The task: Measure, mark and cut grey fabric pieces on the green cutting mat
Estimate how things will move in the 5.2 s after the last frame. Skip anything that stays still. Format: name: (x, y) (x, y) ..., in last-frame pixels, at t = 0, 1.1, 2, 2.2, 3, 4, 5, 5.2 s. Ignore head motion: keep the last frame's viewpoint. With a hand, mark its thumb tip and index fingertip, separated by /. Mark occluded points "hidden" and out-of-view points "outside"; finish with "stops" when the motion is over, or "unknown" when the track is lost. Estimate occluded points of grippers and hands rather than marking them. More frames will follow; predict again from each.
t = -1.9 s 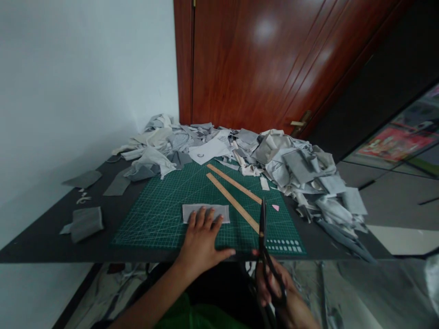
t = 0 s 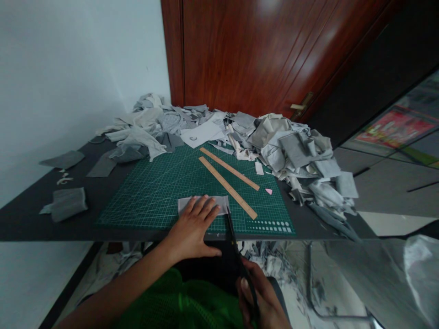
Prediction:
black fabric scissors: (237, 253) (237, 254) (238, 253) (237, 250) (238, 249) (233, 242) stops
right hand: (243, 275)/(235, 262) (240, 277)/(237, 262) (243, 275)/(240, 266) (244, 270)/(241, 261) (246, 269)/(242, 261) (234, 257)/(234, 248) stops

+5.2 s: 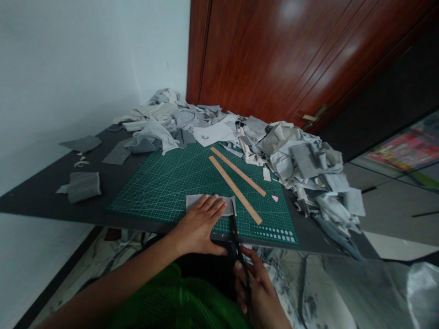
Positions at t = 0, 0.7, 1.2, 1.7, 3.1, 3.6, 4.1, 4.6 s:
black fabric scissors: (238, 244) (239, 241) (238, 235) (238, 236) hidden (254, 271) (246, 271) (240, 270)
rectangular grey fabric piece: (210, 205) (210, 205) (210, 205) (209, 206) (212, 207) (217, 210) stops
right hand: (238, 260)/(238, 250) (243, 258)/(241, 253) (238, 248)/(239, 243) (238, 249)/(238, 242) unknown

